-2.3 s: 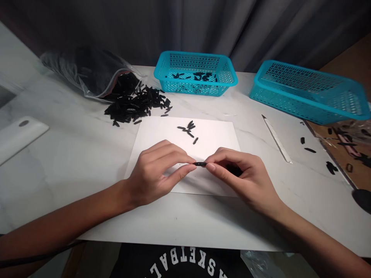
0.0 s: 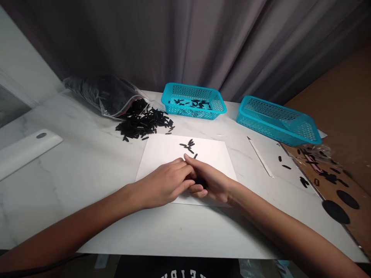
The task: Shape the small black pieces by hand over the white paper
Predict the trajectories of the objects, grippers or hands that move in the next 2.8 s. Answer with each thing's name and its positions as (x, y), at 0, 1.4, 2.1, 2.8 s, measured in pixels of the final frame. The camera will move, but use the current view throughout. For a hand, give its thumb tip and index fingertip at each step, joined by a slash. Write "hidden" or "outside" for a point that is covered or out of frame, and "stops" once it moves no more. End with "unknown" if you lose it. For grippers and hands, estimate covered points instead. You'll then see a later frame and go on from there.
left hand: (192, 180)/(194, 182) (193, 171)/(197, 170) (196, 176)/(200, 174) (191, 167)/(192, 171)
right hand: (183, 153)/(190, 175) (203, 167)/(201, 179) (201, 174)/(199, 182) (203, 175)/(202, 181)

